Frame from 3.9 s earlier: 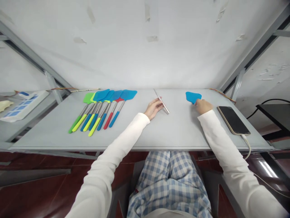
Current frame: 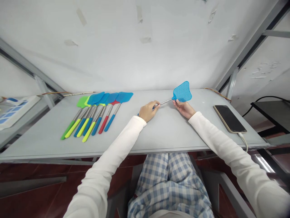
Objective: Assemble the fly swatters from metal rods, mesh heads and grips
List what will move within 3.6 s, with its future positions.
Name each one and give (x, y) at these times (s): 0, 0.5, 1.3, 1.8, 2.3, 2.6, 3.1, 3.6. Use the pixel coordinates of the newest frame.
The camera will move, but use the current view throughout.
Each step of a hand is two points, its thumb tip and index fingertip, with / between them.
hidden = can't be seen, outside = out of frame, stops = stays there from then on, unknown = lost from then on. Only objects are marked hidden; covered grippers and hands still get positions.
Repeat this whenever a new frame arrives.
metal rod: (163, 103) (163, 103) (162, 104) (158, 103) (127, 104) (123, 106) (125, 109) (125, 109)
blue handle grip: (139, 114) (139, 114) (137, 115) (136, 118) hidden hidden hidden (121, 116)
blue mesh swatter head: (183, 92) (182, 94) (183, 93) (175, 90) (130, 94) (125, 97) (129, 98) (131, 97)
left hand: (160, 106)/(161, 106) (160, 107)/(161, 104) (159, 107)/(160, 104) (153, 106)/(154, 104) (127, 113)/(125, 107) (123, 112)/(121, 106) (125, 122)/(127, 114) (119, 125)/(121, 116)
right hand: (174, 100)/(177, 99) (173, 102)/(174, 101) (181, 95)/(180, 94) (175, 98)/(173, 98) (174, 103)/(174, 103) (178, 104)/(174, 105) (176, 107)/(172, 109) (176, 107)/(172, 108)

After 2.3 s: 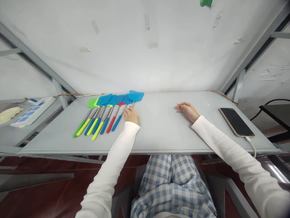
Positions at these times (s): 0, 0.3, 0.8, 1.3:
left hand: (133, 114)/(131, 108) (130, 113)/(128, 107) (131, 123)/(133, 115) (125, 125)/(127, 117)
right hand: (179, 105)/(178, 105) (183, 106)/(179, 107) (181, 109)/(176, 111) (180, 109)/(176, 110)

